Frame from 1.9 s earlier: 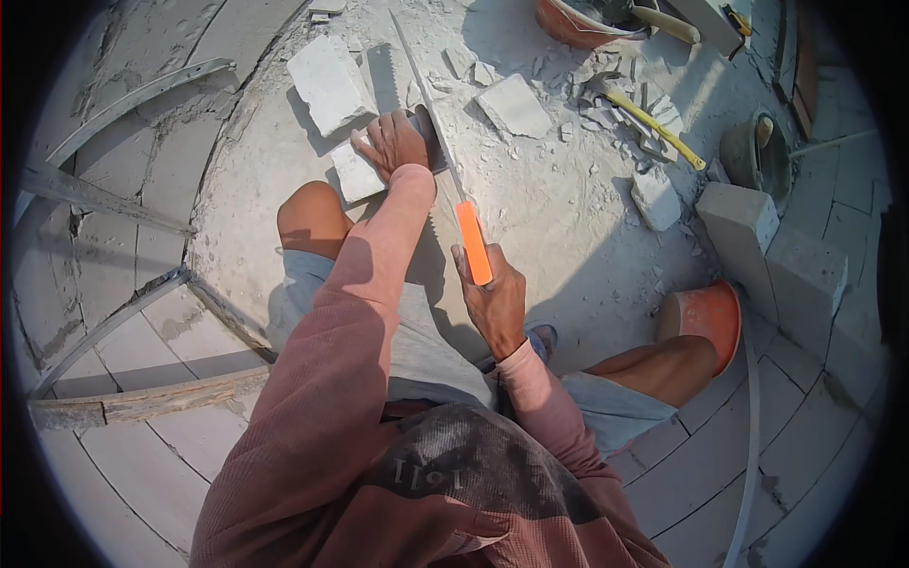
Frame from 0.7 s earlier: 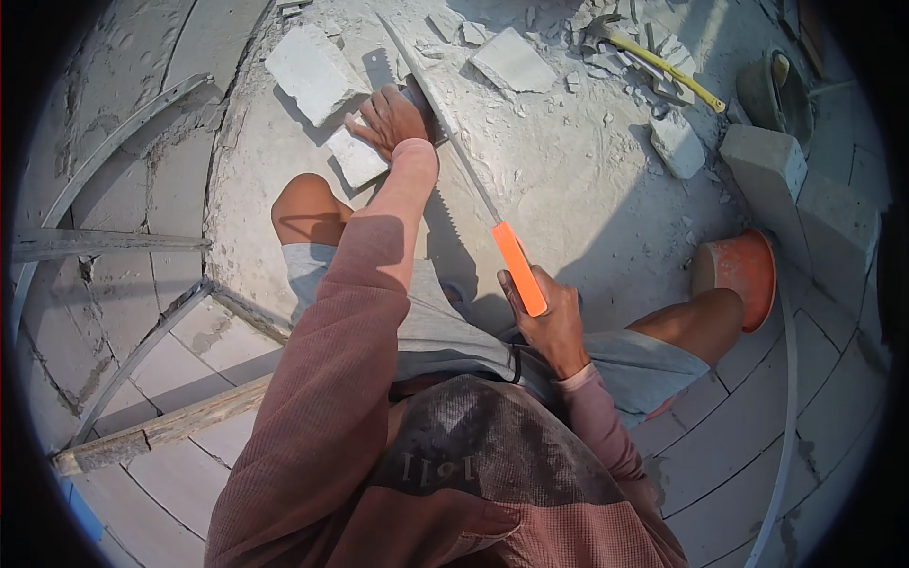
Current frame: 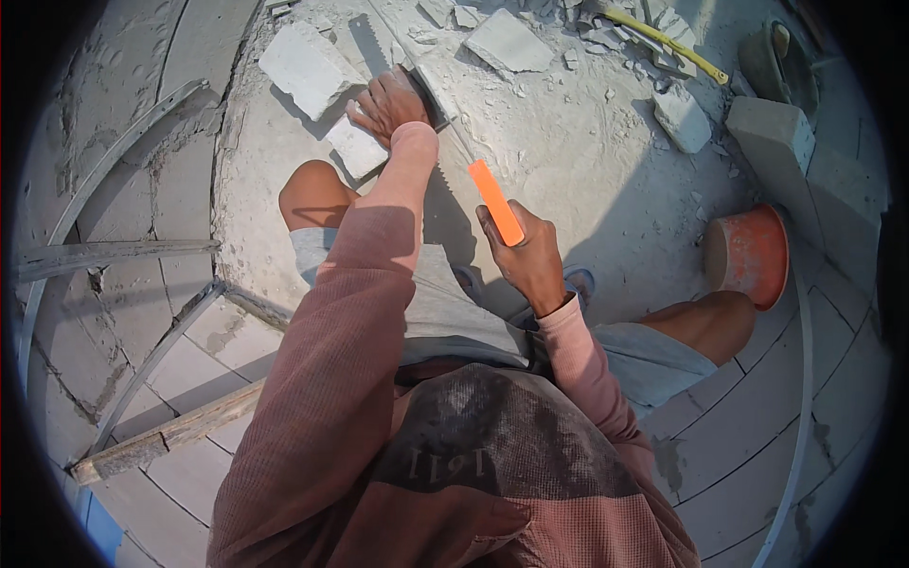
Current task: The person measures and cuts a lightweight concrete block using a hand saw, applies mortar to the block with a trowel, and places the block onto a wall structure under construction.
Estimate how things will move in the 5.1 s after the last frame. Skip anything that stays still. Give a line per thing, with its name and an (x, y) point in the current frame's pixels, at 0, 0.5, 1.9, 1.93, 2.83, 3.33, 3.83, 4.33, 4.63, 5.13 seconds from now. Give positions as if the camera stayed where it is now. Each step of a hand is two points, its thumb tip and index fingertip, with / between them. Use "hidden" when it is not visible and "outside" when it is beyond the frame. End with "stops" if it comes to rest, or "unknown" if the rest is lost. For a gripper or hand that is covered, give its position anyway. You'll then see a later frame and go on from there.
hand saw with orange handle: (453, 125) (453, 133) (458, 130) (459, 137) (458, 122) (454, 123) (454, 119) (451, 115) (486, 157) (496, 159)
left hand: (394, 81)/(391, 79) (390, 79)/(386, 79) (392, 68)/(388, 76) (389, 70)/(385, 78) (394, 68)/(391, 78) (392, 70)/(386, 76) (395, 71)/(390, 79) (391, 68)/(382, 71) (379, 68)/(373, 72) (378, 65)/(373, 72)
right hand: (481, 221)/(498, 230) (493, 231)/(508, 236) (506, 227)/(510, 225) (508, 237)/(512, 235) (502, 204)/(509, 204) (509, 210)/(520, 211) (511, 200)/(520, 200) (514, 203)/(521, 204) (547, 239)/(551, 238) (555, 243)/(558, 244)

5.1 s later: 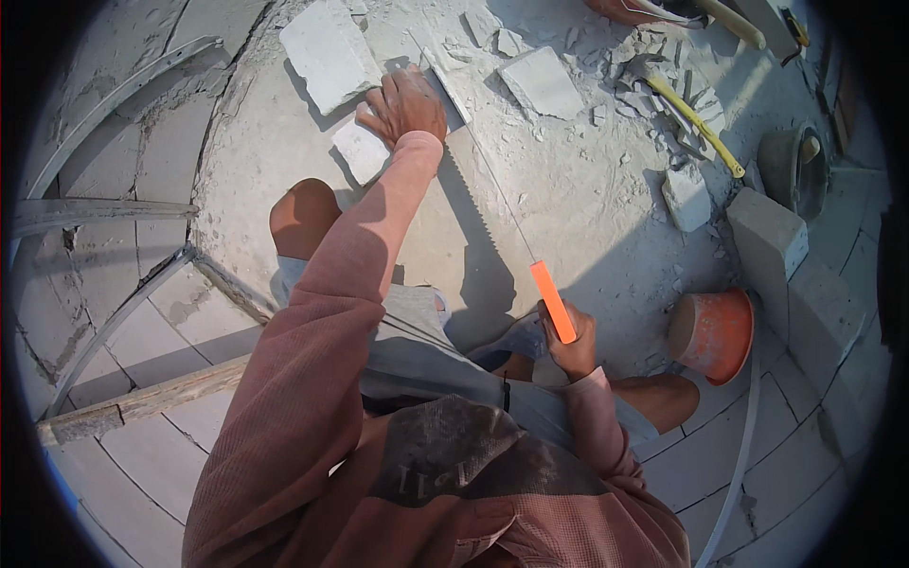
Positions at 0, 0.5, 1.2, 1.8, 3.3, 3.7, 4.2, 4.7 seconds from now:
hand saw with orange handle: (504, 199) (504, 189) (483, 147) (495, 196) (504, 212) (486, 168) (498, 197) (496, 193)
right hand: (539, 294)/(541, 295) (544, 284)/(548, 283) (520, 233)/(523, 231) (533, 296)/(535, 293) (540, 305)/(540, 295) (529, 271)/(532, 266) (539, 293)/(540, 288) (548, 286)/(547, 280)

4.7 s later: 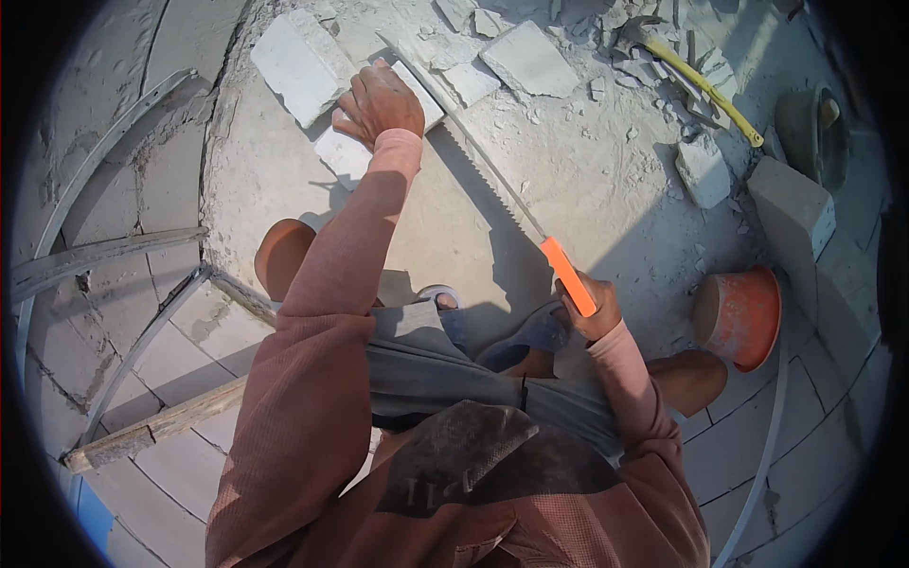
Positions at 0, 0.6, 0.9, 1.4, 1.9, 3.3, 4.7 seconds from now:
hand saw with orange handle: (501, 182) (513, 198) (476, 128) (488, 158) (502, 187) (502, 206) (477, 176)
white lightweight concrete block: (369, 128) (369, 127) (381, 126) (376, 124) (373, 126) (408, 159) (414, 156)
left hand: (390, 59)/(383, 66) (387, 60)/(381, 67) (394, 61)/(389, 70) (389, 63)/(384, 70) (383, 65)/(377, 69) (440, 159)/(405, 111) (437, 150)/(417, 94)
right hand: (564, 279)/(562, 273) (571, 292)/(568, 279) (525, 223)/(524, 214) (542, 258)/(539, 250) (552, 275)/(552, 269) (535, 312)/(541, 306) (516, 274)/(518, 258)

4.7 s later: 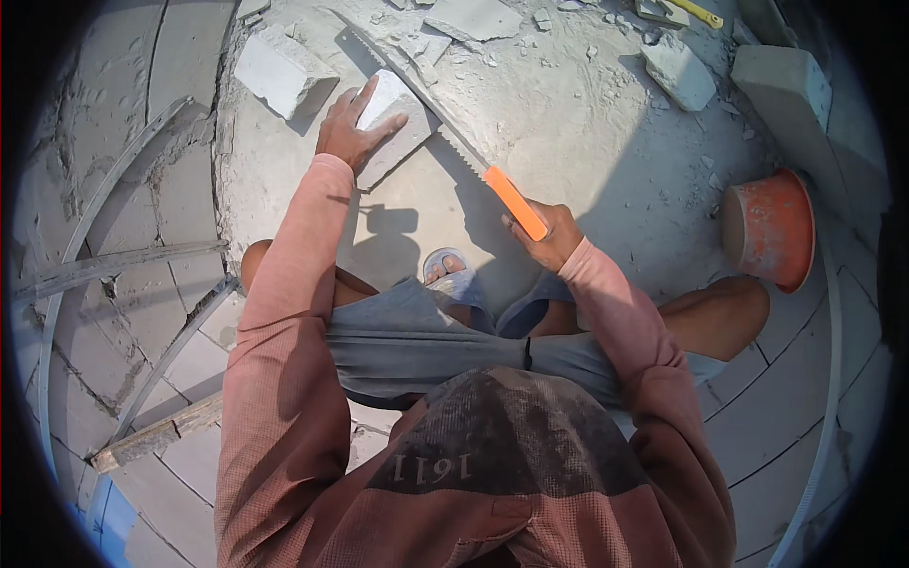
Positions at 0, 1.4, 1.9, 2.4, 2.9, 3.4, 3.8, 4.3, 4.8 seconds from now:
hand saw with orange handle: (449, 128) (432, 96) (461, 88) (449, 81) stops
white lightweight concrete block: (389, 125) (399, 133) (367, 117) (405, 11) (396, 29) (393, 26) (350, 6) outside (172, 157)
left hand: (408, 115)/(381, 72) (396, 137)/(376, 89) (363, 90)/(333, 74) (337, 2)/outside (344, 38)/(392, 38) (345, 35)/(384, 24) (263, 30)/(338, 40) (207, 27)/outside (123, 211)/(177, 176)
right hand: (507, 213)/(508, 199) (474, 192)/(484, 184) (541, 180)/(541, 162) unknown

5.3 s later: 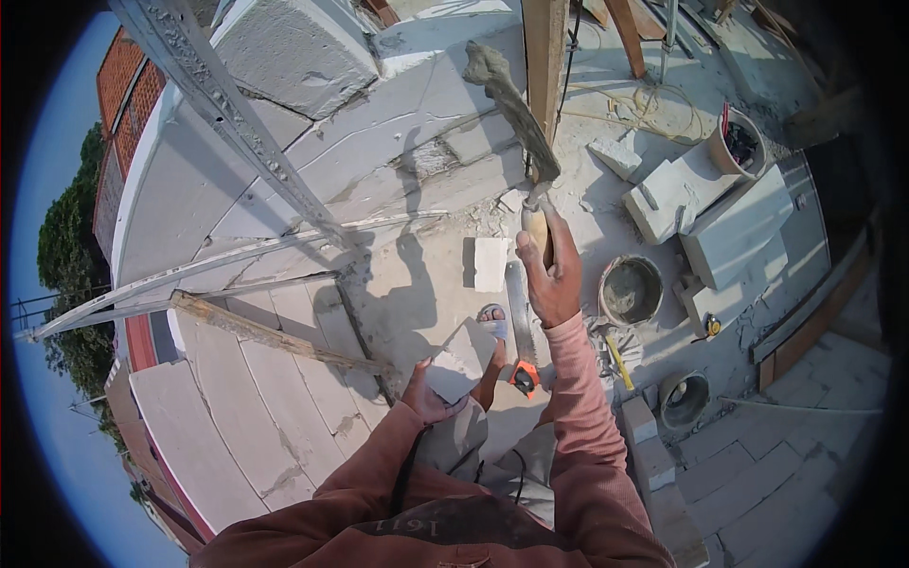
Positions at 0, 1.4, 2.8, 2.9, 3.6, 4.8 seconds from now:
white lightweight concrete block: (460, 362) (427, 356) (533, 316) (534, 314) (537, 317) (553, 304)
mortar trowel with wooden handle: (523, 131) (512, 62) (614, 308) (612, 306) (621, 306) (631, 317)
left hand: (427, 353)/(452, 355) (392, 357)/(421, 357) (524, 342)/(512, 300) (525, 342)/(516, 298) (523, 315)/(504, 304) (525, 311)/(556, 330)
right hand: (520, 235)/(537, 202) (527, 153)/(550, 111) (619, 316)/(625, 320) (619, 315)/(626, 320) (630, 324)/(627, 328) (642, 345)/(633, 349)

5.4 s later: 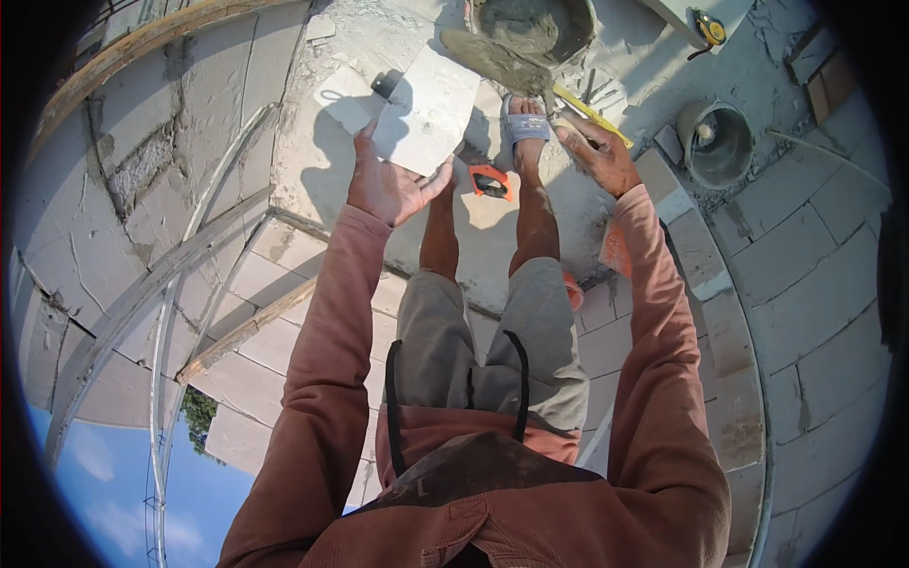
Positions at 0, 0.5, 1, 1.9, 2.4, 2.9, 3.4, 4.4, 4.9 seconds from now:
white lightweight concrete block: (429, 111) (438, 97) (428, 98) (437, 101) (442, 94) (393, 125) (402, 126) (252, 372) hidden
mortar trowel with wooden handle: (514, 71) (495, 102) (555, 95) (553, 73) (537, 122) (497, 81) (513, 89) (557, 69) (557, 69)
left hand: (370, 116)/(417, 115) (393, 87)/(440, 92) (373, 95)/(419, 97) (390, 88)/(429, 90) (396, 84)/(437, 88) (333, 132)/(383, 135) (340, 131)/(376, 128) (204, 475)/(149, 334) unknown
right hand: (564, 130)/(562, 117) (537, 187)/(550, 153) (574, 180)/(586, 153) (584, 141)/(582, 132) (574, 206)/(585, 171) (538, 153)/(549, 119) (557, 172)/(565, 133) (329, 278)/(307, 196) (152, 555)/(118, 485)

